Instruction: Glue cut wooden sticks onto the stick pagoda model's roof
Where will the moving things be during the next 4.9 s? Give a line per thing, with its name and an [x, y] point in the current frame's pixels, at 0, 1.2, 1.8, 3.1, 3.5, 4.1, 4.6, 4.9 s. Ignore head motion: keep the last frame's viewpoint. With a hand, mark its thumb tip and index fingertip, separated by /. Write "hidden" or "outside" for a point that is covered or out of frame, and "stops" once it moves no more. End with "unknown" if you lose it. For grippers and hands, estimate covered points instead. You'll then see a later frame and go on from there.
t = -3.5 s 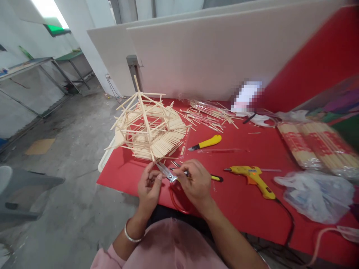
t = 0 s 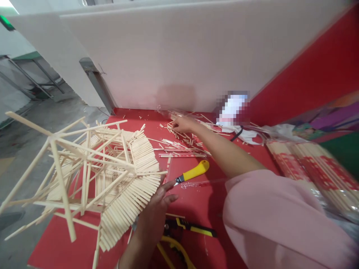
short cut wooden stick: hidden hidden hidden hidden hidden [217, 140] [205, 143] [204, 147]
left hand: [159, 188]/[157, 171] [165, 186]/[168, 172] [165, 187]/[168, 173] [168, 194]/[167, 175] [166, 187]/[166, 173] [176, 183]/[176, 173] [179, 184]/[181, 177] [188, 189]/[189, 186]
right hand: [174, 131]/[174, 131] [202, 136]/[199, 136] [206, 142]/[202, 143] [175, 133]/[172, 134] [176, 131]/[173, 131] [221, 146]/[214, 144] [201, 144]/[206, 149] [201, 150]/[206, 150]

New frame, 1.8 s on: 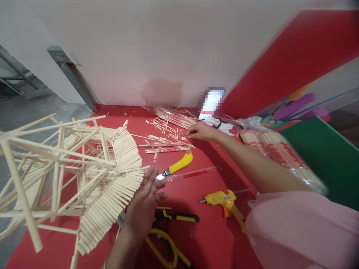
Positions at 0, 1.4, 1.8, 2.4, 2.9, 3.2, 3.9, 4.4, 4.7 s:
short cut wooden stick: hidden hidden hidden [199, 134] [189, 137] [188, 141] outside outside outside
left hand: [150, 182]/[153, 168] [154, 188]/[153, 170] [151, 182]/[152, 168] [160, 177]/[161, 167] [164, 177]/[166, 170] [172, 181]/[173, 179] outside outside outside
right hand: [190, 136]/[187, 137] [161, 129]/[158, 130] [162, 127]/[159, 127] [203, 139]/[197, 137] [185, 138]/[190, 142] [184, 143]/[190, 143] outside outside outside

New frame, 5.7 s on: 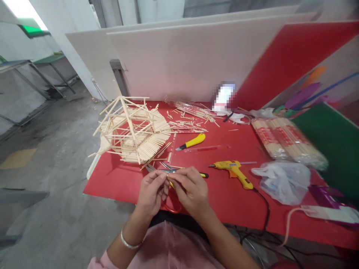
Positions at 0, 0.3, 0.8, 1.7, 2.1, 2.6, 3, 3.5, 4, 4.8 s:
yellow hot glue gun: [233, 168] [233, 168] [231, 167] [188, 148] [182, 146] [178, 145] [170, 143] [170, 142] [166, 140] [161, 141]
short cut wooden stick: [167, 175] [167, 173] [161, 173] [147, 170] [146, 173] [137, 167] [132, 168] [136, 166] stops
left hand: [167, 173]/[165, 178] [164, 172]/[161, 175] [162, 176]/[158, 170] [147, 171]/[145, 168] [147, 174]/[144, 172] [134, 169]/[134, 165] [131, 167]/[131, 167] [133, 167]/[132, 168] [134, 165]/[135, 165] [135, 167]/[137, 167]
right hand: [173, 177]/[169, 176] [183, 178]/[177, 172] [233, 176]/[236, 173] [178, 158]/[193, 161] [175, 156]/[188, 160] [172, 155]/[182, 152] [172, 154]/[177, 146] [173, 149]/[177, 143] [168, 148]/[175, 141] [169, 145]/[170, 143]

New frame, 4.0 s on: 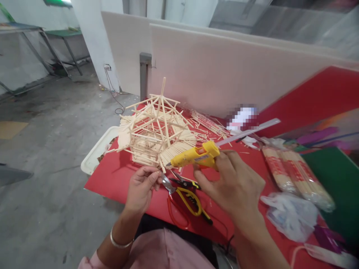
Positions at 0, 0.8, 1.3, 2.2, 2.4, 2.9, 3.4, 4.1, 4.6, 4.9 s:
yellow hot glue gun: [203, 155] [199, 155] [199, 154] [199, 153] [199, 154] [201, 155] [200, 154] [243, 171] [232, 184] [232, 184]
short cut wooden stick: [160, 173] [158, 174] [159, 174] [158, 174] [158, 174] [159, 174] [158, 173] [155, 182] [171, 190] [168, 191]
left hand: [160, 173]/[156, 171] [158, 175]/[157, 174] [159, 175]/[158, 175] [158, 175]/[157, 175] [158, 175]/[156, 175] [158, 175]/[156, 175] [158, 175]/[156, 175] [156, 183]/[153, 182] [173, 193]/[169, 194] [167, 189]/[166, 195]
right hand: [200, 162]/[211, 157] [203, 160]/[208, 159] [204, 160]/[207, 159] [206, 159]/[207, 158] [206, 158]/[207, 159] [207, 160]/[209, 162] [206, 158]/[208, 160] [232, 179]/[244, 178] [208, 194]/[204, 191] [173, 195]/[170, 193]

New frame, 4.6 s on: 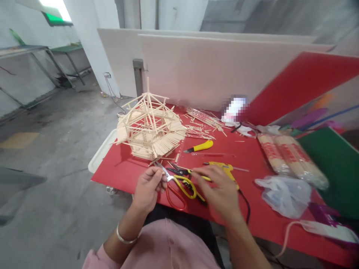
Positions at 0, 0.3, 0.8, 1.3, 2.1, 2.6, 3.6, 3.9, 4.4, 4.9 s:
short cut wooden stick: [162, 170] [160, 172] [159, 166] [156, 155] stops
left hand: [162, 171]/[161, 176] [158, 170]/[159, 177] [153, 164]/[155, 170] [152, 160]/[150, 157] [151, 161]/[150, 156] [155, 162]/[157, 151] stops
right hand: [196, 174]/[193, 172] [164, 175]/[161, 173] [163, 167]/[161, 166] [162, 158]/[159, 154] [161, 158]/[158, 152] [163, 158]/[160, 154] stops

